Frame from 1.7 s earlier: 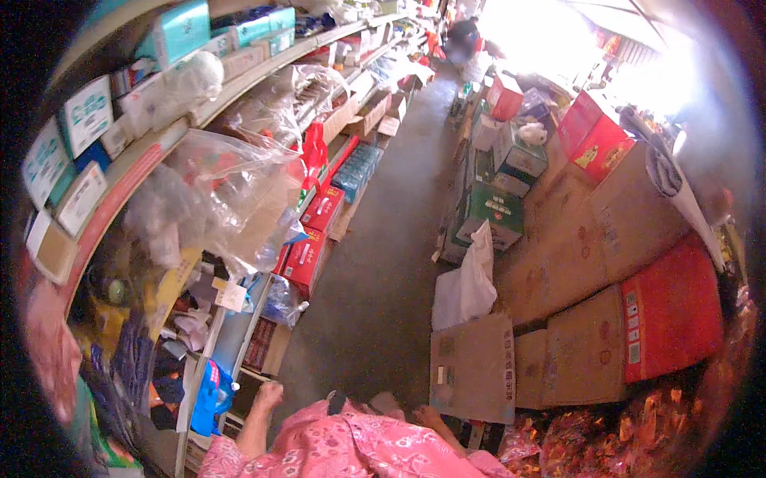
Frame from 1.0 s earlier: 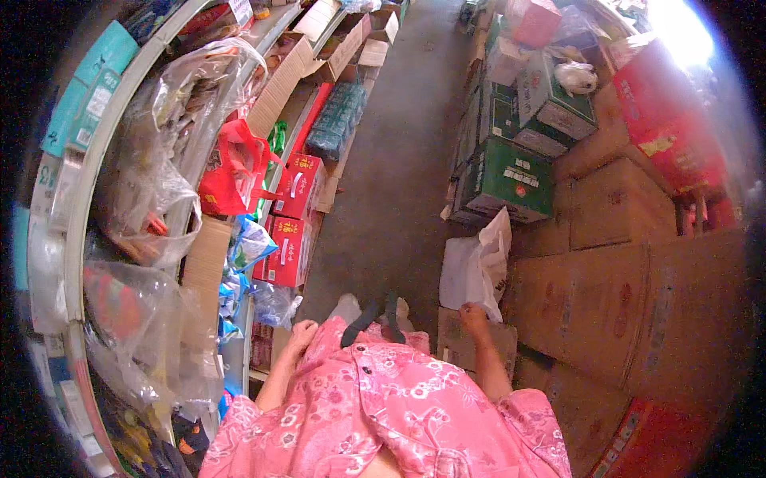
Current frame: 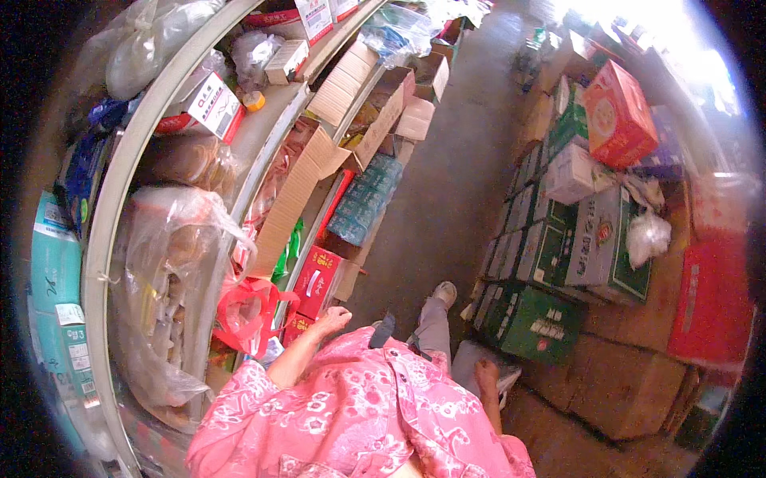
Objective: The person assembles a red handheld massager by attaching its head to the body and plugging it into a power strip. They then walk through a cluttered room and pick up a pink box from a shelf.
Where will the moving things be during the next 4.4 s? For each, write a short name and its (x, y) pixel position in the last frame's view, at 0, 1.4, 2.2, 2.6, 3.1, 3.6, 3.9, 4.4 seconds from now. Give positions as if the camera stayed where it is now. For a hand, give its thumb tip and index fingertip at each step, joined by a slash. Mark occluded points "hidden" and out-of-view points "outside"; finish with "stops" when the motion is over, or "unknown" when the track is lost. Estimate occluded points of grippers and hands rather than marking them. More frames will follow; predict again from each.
left hand: (350, 313)/(348, 317) (373, 162)/(370, 165) (395, 191)/(390, 197) (393, 204)/(389, 210) (394, 196)/(389, 202) (386, 190)/(381, 196) (393, 185)/(387, 191) (429, 160)/(422, 167)
right hand: (475, 362)/(479, 361) (482, 245)/(483, 246) (508, 242)/(509, 242) (502, 240)/(503, 241) (496, 235)/(497, 237) (484, 227)/(485, 229) (489, 228)/(489, 230) (516, 226)/(516, 227)

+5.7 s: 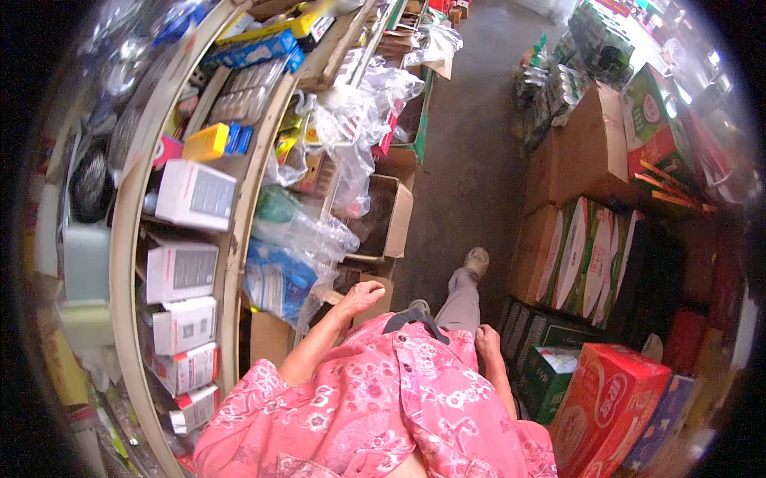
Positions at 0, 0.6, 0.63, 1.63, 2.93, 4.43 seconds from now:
large clear plastic bag: hidden (406, 125) (406, 125) (406, 125) (406, 125) (401, 147)
left hand: (383, 290)/(383, 289) (453, 167)/(447, 169) (456, 161)/(449, 164) (398, 111)/(395, 106) (363, 126)/(348, 128) (361, 120)/(346, 123)
right hand: (479, 328)/(479, 326) (521, 259)/(520, 259) (524, 257)/(523, 256) (507, 215)/(506, 217) (388, 137)/(383, 134) (389, 165)/(385, 161)

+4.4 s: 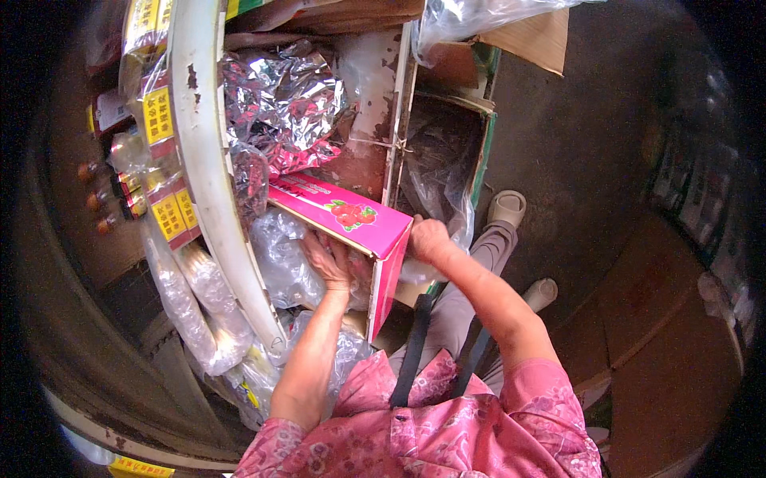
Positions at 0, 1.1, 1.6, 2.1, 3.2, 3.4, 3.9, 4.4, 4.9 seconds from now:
large clear plastic bag: (438, 185) (480, 210) (487, 206) (487, 206) (485, 197) (497, 207) stops
right hand: (411, 241)/(407, 220) (406, 254)/(402, 246) (412, 216)/(407, 202) (396, 221)/(387, 206) (410, 168)/(414, 154) (390, 176)/(389, 164) (441, 181)/(432, 167) (429, 210)/(421, 193) (438, 206)/(429, 186)

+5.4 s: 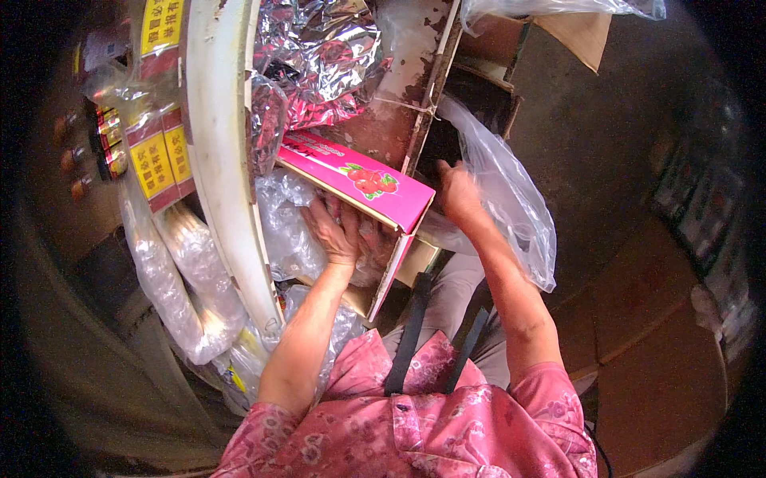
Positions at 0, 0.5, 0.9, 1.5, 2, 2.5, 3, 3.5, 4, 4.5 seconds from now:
right hand: (442, 178)/(443, 167) (445, 161)/(437, 160) (444, 162)/(443, 164) (447, 158)/(442, 158) (461, 154)/(445, 156) (446, 160)/(449, 165) (447, 155)/(453, 154) (451, 143)/(455, 150) (457, 132)/(466, 131) (432, 184)/(432, 189)

